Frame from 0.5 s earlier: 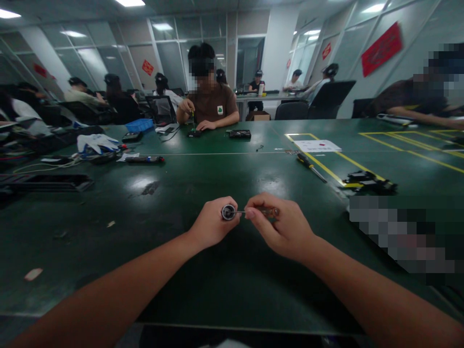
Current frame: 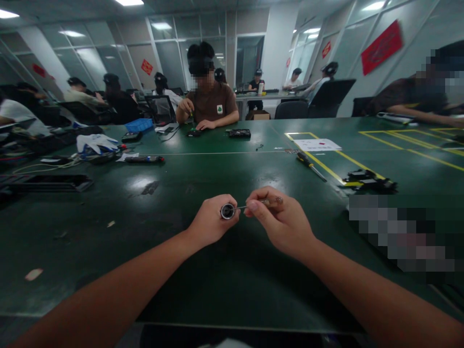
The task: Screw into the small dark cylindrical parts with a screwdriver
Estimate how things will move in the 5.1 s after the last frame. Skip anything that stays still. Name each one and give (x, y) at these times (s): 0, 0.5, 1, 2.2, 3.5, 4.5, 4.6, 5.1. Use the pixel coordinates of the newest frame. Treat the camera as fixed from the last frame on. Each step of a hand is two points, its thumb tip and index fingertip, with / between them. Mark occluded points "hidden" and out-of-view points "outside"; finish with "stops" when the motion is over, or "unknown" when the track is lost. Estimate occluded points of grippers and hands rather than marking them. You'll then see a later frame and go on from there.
small screwdriver with amber handle: (261, 205) (260, 206) (260, 206) (258, 213) (257, 215) (257, 213) (258, 214) (259, 208)
left hand: (240, 211)/(236, 214) (237, 211)/(233, 213) (238, 211)/(234, 212) (236, 209)/(231, 211) (239, 210)/(233, 211) (238, 211)/(234, 211) (239, 211)/(234, 211) (243, 215)/(230, 205)
right hand: (247, 202)/(247, 206) (250, 201)/(248, 208) (248, 202)/(248, 208) (245, 212)/(244, 213) (242, 215)/(240, 216) (243, 213)/(240, 212) (243, 213)/(240, 212) (245, 207)/(244, 210)

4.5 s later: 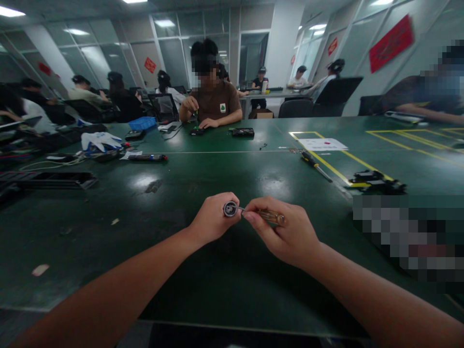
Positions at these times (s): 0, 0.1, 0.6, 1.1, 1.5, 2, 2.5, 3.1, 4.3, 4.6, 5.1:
small screwdriver with amber handle: (264, 215) (265, 216) (266, 210) (267, 206) (259, 220) (257, 213) (256, 213) (258, 214) (262, 208) (261, 218) (256, 222)
dark cylindrical part with silver rim: (230, 209) (231, 209) (233, 208) (233, 204) (228, 207) (224, 204) (223, 201) (224, 204) stops
left hand: (243, 212)/(238, 212) (243, 212)/(238, 212) (247, 216)/(235, 206) (247, 211)/(240, 204) (241, 210)/(232, 210) (234, 203)/(228, 206) (235, 203)/(228, 205) (235, 203)/(228, 205) (239, 210)/(232, 211) stops
right hand: (249, 215)/(246, 214) (249, 215)/(246, 214) (252, 209)/(250, 211) (255, 204)/(254, 207) (247, 220)/(242, 220) (247, 215)/(238, 215) (247, 215)/(238, 216) (247, 214)/(239, 218) (253, 207)/(248, 210) (250, 218)/(242, 219) (247, 223)/(240, 224)

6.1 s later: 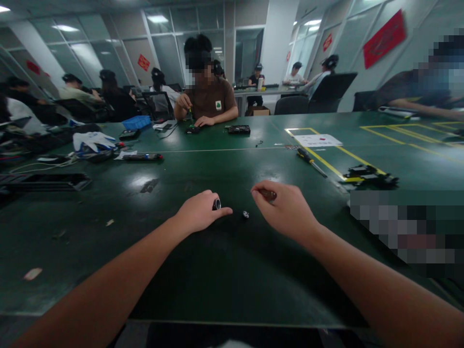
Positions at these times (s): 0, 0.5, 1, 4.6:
small screwdriver with amber handle: (266, 193) (274, 187) (276, 186) (272, 183)
dark cylindrical part with silver rim: (217, 204) (241, 215) (229, 199) hidden
small black and silver insert: (246, 215) (248, 215) (237, 198) hidden
left hand: (232, 211)/(216, 210) (250, 222)/(243, 210) (243, 200)/(234, 201) (71, 193)/(71, 184)
right hand: (256, 192)/(251, 194) (263, 185)/(258, 187) stops

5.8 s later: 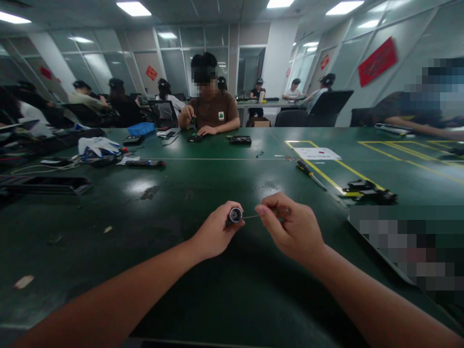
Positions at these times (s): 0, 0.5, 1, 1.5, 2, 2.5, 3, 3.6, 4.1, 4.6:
small screwdriver with amber handle: (267, 214) (264, 216) (264, 217) (263, 218) (263, 220) (262, 222) (260, 222) (259, 220) stops
left hand: (243, 221)/(242, 215) (245, 223)/(243, 216) (245, 223)/(243, 216) (243, 223)/(241, 219) (245, 225)/(239, 218) (245, 222)/(237, 219) (240, 220)/(234, 219) (239, 221)/(235, 219) (240, 230)/(235, 220) (237, 224)/(228, 214)
right hand: (259, 206)/(262, 213) (256, 209)/(258, 215) (254, 211)/(256, 216) (251, 214)/(253, 217) (251, 216)/(254, 220) (251, 218)/(253, 223) (248, 221)/(248, 224) (249, 221)/(247, 221) (249, 212)/(249, 216) (247, 215)/(246, 218)

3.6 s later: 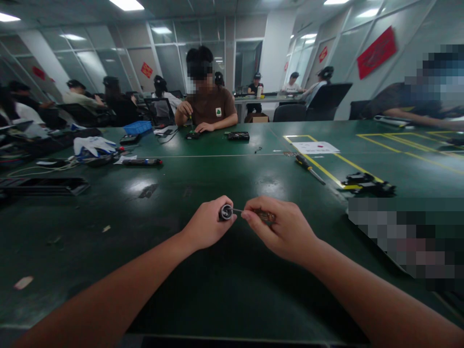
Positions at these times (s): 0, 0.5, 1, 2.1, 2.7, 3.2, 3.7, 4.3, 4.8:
small screwdriver with amber handle: (257, 215) (258, 210) (255, 212) (255, 209) (255, 209) (256, 207) (257, 206) (255, 208) (253, 201)
right hand: (246, 215)/(244, 215) (247, 206)/(247, 211) (245, 209)/(244, 213) (243, 207)/(242, 211) (243, 205)/(242, 209) (244, 205)/(243, 209) (247, 202)/(244, 207) (244, 204)/(241, 208) (248, 193)/(246, 199)

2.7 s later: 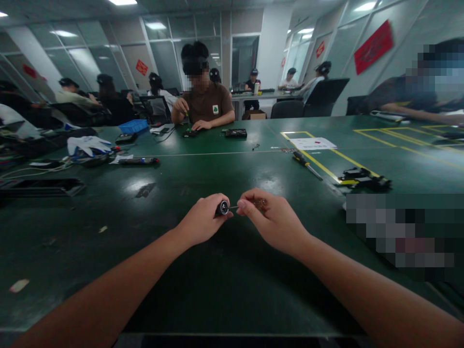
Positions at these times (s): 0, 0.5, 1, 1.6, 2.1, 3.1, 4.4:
small screwdriver with amber handle: (251, 206) (252, 204) (253, 203) (252, 205) (249, 197) (251, 196) (263, 192)
right hand: (239, 202)/(238, 206) (241, 202)/(240, 206) (243, 199)/(241, 204) (240, 201)/(238, 205) (245, 190)/(242, 196) (249, 187)/(248, 194) (257, 186)/(254, 192)

